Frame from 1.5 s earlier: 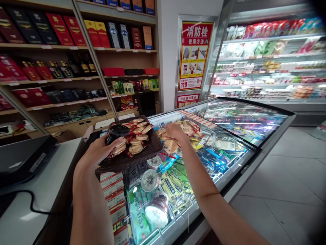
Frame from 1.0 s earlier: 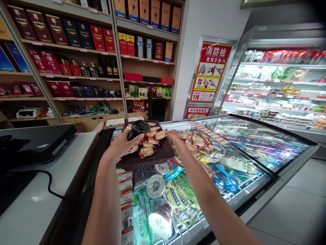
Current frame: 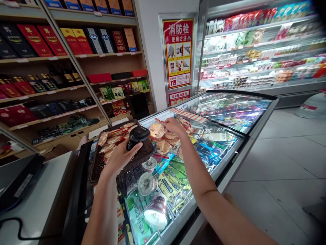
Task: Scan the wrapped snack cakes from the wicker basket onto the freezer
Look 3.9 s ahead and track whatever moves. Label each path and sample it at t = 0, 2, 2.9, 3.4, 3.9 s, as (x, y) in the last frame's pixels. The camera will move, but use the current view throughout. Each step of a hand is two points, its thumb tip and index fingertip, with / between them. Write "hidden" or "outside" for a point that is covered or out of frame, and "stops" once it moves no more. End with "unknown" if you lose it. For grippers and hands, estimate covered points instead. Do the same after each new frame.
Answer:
black barcode scanner: (138, 135) hidden (96, 139) (66, 151) (83, 144)
wrapped round snack cake: hidden hidden hidden (101, 142) (122, 140)
right hand: (166, 127)/(164, 128) (151, 130)/(154, 126) unknown

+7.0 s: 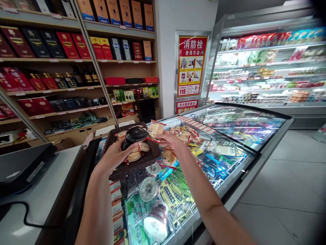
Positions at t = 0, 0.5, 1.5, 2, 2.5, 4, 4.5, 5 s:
black barcode scanner: (135, 135) (137, 134) (105, 144) (117, 140) (140, 136) hidden (105, 147) (119, 140)
wrapped round snack cake: hidden hidden (142, 145) (145, 144) (166, 136) hidden hidden hidden
wrapped round snack cake: hidden hidden hidden hidden hidden (138, 146) (138, 147) (153, 141)
left hand: (139, 143)/(133, 149) (142, 143)/(136, 148) (113, 150)/(104, 159) (122, 147)/(117, 151) (144, 144)/(137, 150) unknown
right hand: (155, 137)/(157, 134) (158, 136)/(164, 127) (145, 150)/(138, 141) (147, 148)/(145, 139) (166, 129)/(168, 130) unknown

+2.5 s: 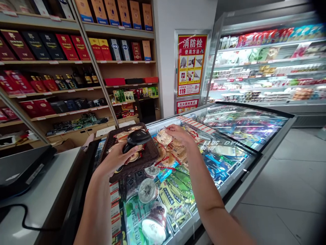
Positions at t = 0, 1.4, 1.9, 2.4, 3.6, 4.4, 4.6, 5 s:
black barcode scanner: (137, 138) hidden (101, 150) (116, 143) (137, 137) (89, 142) (88, 143) (98, 142)
wrapped round snack cake: hidden (137, 147) (137, 149) (151, 142) hidden hidden hidden hidden

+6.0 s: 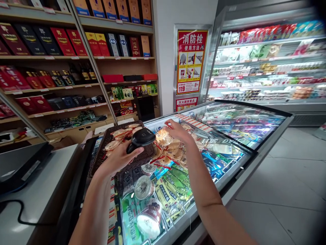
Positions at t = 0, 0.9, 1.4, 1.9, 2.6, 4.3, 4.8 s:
black barcode scanner: (142, 137) (117, 136) (78, 148) (88, 142) (128, 133) (65, 151) (76, 145)
wrapped round snack cake: hidden hidden (98, 152) (119, 144) (155, 129) hidden hidden
wrapped round snack cake: hidden hidden (98, 159) (98, 159) hidden (97, 161) (97, 151)
left hand: (144, 149)/(137, 154) (121, 145)/(114, 152) (87, 152)/(83, 160) (96, 148)/(91, 156) (132, 143)/(125, 149) (72, 155)/(75, 161) (83, 150)/(84, 156)

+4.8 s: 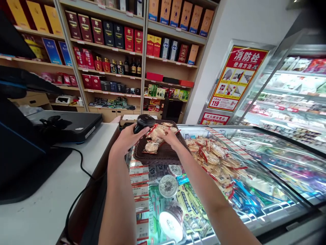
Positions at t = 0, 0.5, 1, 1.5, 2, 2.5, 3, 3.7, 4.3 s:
black barcode scanner: (145, 122) (189, 130) (196, 132) (186, 127) (136, 126) (136, 126) (170, 126) (199, 136) (188, 132)
wrapped round snack cake: (157, 133) (188, 133) (222, 134) hidden hidden hidden hidden hidden hidden
wrapped round snack cake: (151, 147) (151, 147) (151, 147) (151, 147) (151, 147) (153, 149) (191, 141) (204, 140) (206, 146)
left hand: (151, 128)/(144, 134) (193, 139)/(183, 140) (200, 142)/(188, 145) (190, 137)/(178, 140) (143, 132)/(133, 139) (143, 131)/(134, 137) (174, 135)/(163, 140) (204, 146)/(188, 149) (189, 140)/(179, 145)

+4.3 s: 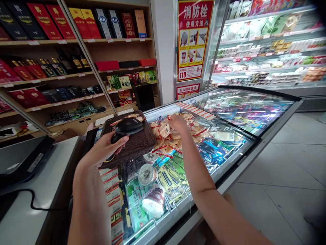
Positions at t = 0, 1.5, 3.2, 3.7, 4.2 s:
black barcode scanner: (128, 127) (97, 130) (93, 130) (80, 133) (113, 127)
wrapped round snack cake: hidden (132, 130) (132, 130) (139, 129) (146, 127)
left hand: (130, 137)/(122, 146) (104, 138)/(99, 145) (102, 136)/(97, 144) (89, 138)/(89, 146) (117, 137)/(115, 142)
right hand: (169, 122)/(170, 123) (145, 117)/(145, 117) unknown

